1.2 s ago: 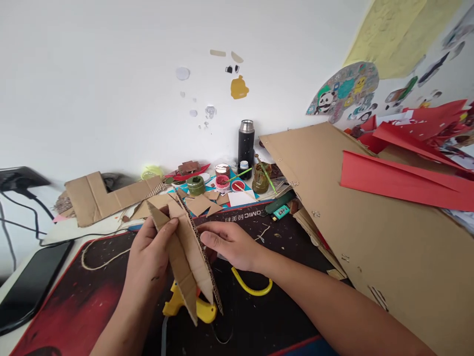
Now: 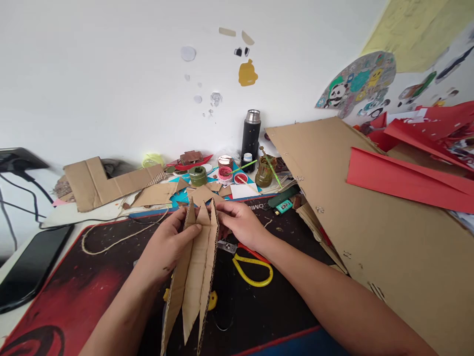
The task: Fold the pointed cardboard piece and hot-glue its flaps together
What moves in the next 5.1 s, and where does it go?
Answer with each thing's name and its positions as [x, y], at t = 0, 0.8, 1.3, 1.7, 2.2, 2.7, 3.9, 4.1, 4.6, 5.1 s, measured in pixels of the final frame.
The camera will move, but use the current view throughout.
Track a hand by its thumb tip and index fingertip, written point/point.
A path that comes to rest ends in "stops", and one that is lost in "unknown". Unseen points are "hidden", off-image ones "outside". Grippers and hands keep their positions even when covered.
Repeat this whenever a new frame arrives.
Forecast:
pointed folded cardboard piece: [194, 269] [199, 266] [201, 269] [204, 268] [204, 263] [200, 253] [189, 251] [190, 251] [189, 250] [211, 222]
left hand: [207, 224]/[206, 210] [203, 222]/[203, 211] [200, 227]/[202, 224] [202, 226]/[204, 217] [199, 222]/[201, 212] [199, 215]/[193, 207] [195, 217]/[186, 208] [195, 217]/[186, 208] [197, 215]/[188, 208] [217, 226]/[210, 204]
right hand: [205, 211]/[203, 214] [206, 207]/[206, 219] [204, 213]/[206, 217] [205, 212]/[206, 216] [206, 207]/[204, 218] [199, 220]/[200, 229] [189, 236]/[191, 237] [190, 236]/[194, 240] [188, 238]/[198, 244] [214, 206]/[213, 214]

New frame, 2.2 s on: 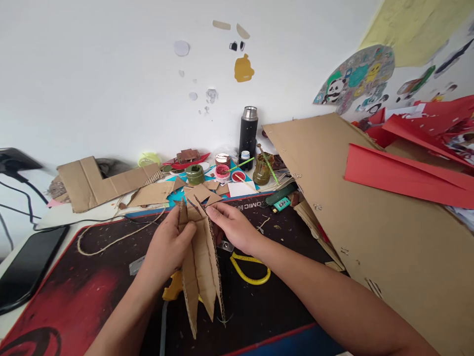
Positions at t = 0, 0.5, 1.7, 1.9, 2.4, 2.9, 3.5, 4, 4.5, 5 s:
pointed folded cardboard piece: [201, 261] [197, 252] [185, 249] [186, 250] [185, 249] [207, 220] [213, 209] [223, 198] [221, 200] [220, 202]
left hand: [196, 220]/[198, 210] [195, 213]/[190, 205] [191, 215]/[182, 206] [191, 215]/[182, 207] [193, 214]/[184, 207] [213, 224]/[206, 202] [211, 223]/[202, 195] [210, 221]/[202, 226] [200, 216]/[198, 221] [200, 217]/[193, 223]
right hand: [202, 205]/[201, 216] [194, 219]/[196, 227] [185, 235]/[187, 235] [185, 235]/[191, 238] [184, 237]/[194, 243] [210, 204]/[209, 212] [211, 202]/[212, 202] [226, 188]/[226, 189] [211, 203]/[209, 201] [210, 206]/[209, 205]

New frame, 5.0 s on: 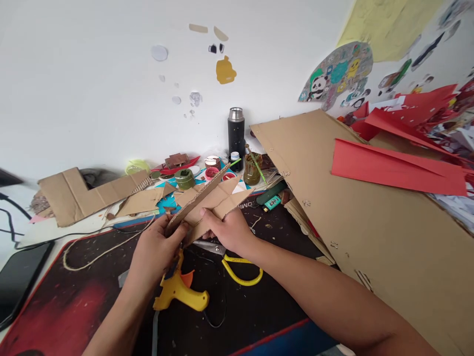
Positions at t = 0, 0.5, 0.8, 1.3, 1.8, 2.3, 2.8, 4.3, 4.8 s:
pointed folded cardboard piece: [210, 206] [212, 202] [210, 203] [209, 207] [224, 188] [219, 193] [219, 193] [208, 206] [207, 206]
left hand: [188, 223]/[183, 229] [187, 218]/[183, 224] [186, 220]/[181, 229] [185, 223]/[176, 233] [175, 239]/[160, 248] [175, 277]/[163, 288] [174, 273]/[164, 288] unknown
right hand: [198, 211]/[198, 210] [201, 206]/[201, 198] [198, 212]/[197, 212] [197, 217]/[196, 220] [215, 189]/[216, 193] [207, 198]/[209, 198] [206, 197]/[210, 199] [205, 215]/[203, 220] [204, 216]/[203, 221]

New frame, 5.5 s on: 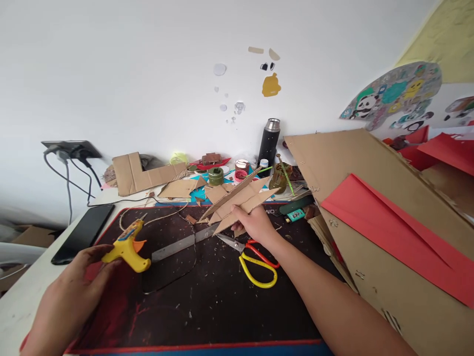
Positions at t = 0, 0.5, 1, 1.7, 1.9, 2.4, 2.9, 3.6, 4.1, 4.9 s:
pointed folded cardboard piece: [237, 200] [240, 199] [242, 196] [248, 191] [248, 191] [249, 191] [248, 190] [245, 192] [245, 194] [242, 196]
clear plastic ruler: [185, 242] [185, 242] [201, 231] [182, 235] [175, 223] [186, 220] [200, 218] [205, 227] [205, 234] [200, 232]
left hand: [113, 254]/[110, 252] [163, 252]/[161, 242] [191, 238]/[190, 241] [181, 229]/[182, 234] [172, 222]/[176, 224] [191, 207]/[191, 209] [206, 208]/[204, 210] [211, 213]/[203, 221] [210, 218]/[206, 227] [209, 219]/[206, 211]
right hand: [230, 207]/[232, 211] [232, 204]/[234, 208] [234, 201]/[235, 203] [241, 194]/[242, 200] [241, 193]/[242, 200] [242, 194]/[241, 201] [240, 194]/[240, 199] [238, 196]/[239, 201] [236, 197]/[238, 202] [235, 200]/[237, 206]

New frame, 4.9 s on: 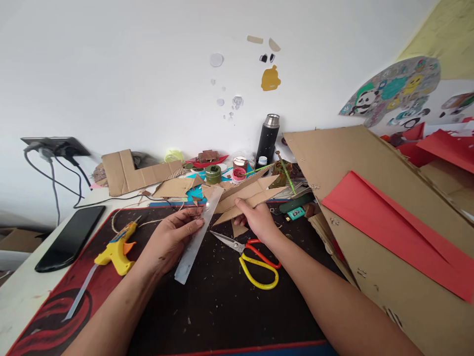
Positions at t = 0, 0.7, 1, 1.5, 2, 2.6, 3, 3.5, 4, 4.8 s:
pointed folded cardboard piece: [241, 195] [240, 195] [238, 197] [238, 197] [254, 185] [254, 185] [249, 189] [239, 196] [234, 203] [225, 213]
clear plastic ruler: [199, 235] [204, 222] [208, 240] [211, 236] [213, 213] [223, 217] [215, 219] [215, 219] hidden hidden
left hand: [208, 220]/[204, 212] [205, 225]/[197, 224] [201, 235]/[202, 241] [201, 229]/[207, 235] [197, 213]/[200, 214] [209, 202]/[207, 207] [180, 192]/[182, 206] [195, 195]/[197, 184] [224, 227]/[219, 194] [225, 224]/[224, 208]
right hand: [234, 200]/[236, 206] [232, 200]/[237, 207] [232, 202]/[236, 207] [231, 202]/[235, 207] [249, 183]/[249, 192] [249, 183]/[249, 190] [241, 190]/[243, 195] [231, 200]/[236, 205] [221, 207]/[222, 213] [226, 206]/[225, 212]

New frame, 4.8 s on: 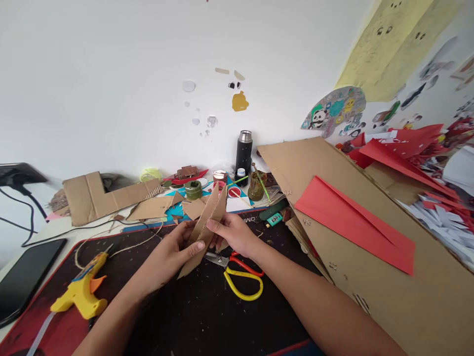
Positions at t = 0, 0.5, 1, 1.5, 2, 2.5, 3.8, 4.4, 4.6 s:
pointed folded cardboard piece: [206, 227] [208, 229] [203, 243] [204, 242] [199, 235] [203, 240] [205, 241] stops
left hand: [206, 239]/[206, 223] [209, 239]/[208, 220] [214, 241]/[214, 232] [214, 239]/[212, 234] [211, 236]/[201, 234] [200, 226]/[209, 230] [206, 235]/[206, 227] [210, 231]/[218, 229] [208, 227]/[217, 239]
right hand: [205, 221]/[206, 227] [216, 207]/[212, 217] [206, 217]/[206, 227] [206, 216]/[207, 227] [205, 220]/[201, 224] [210, 210]/[211, 226] [213, 209]/[203, 219] [220, 203]/[204, 208] [227, 200]/[205, 210]

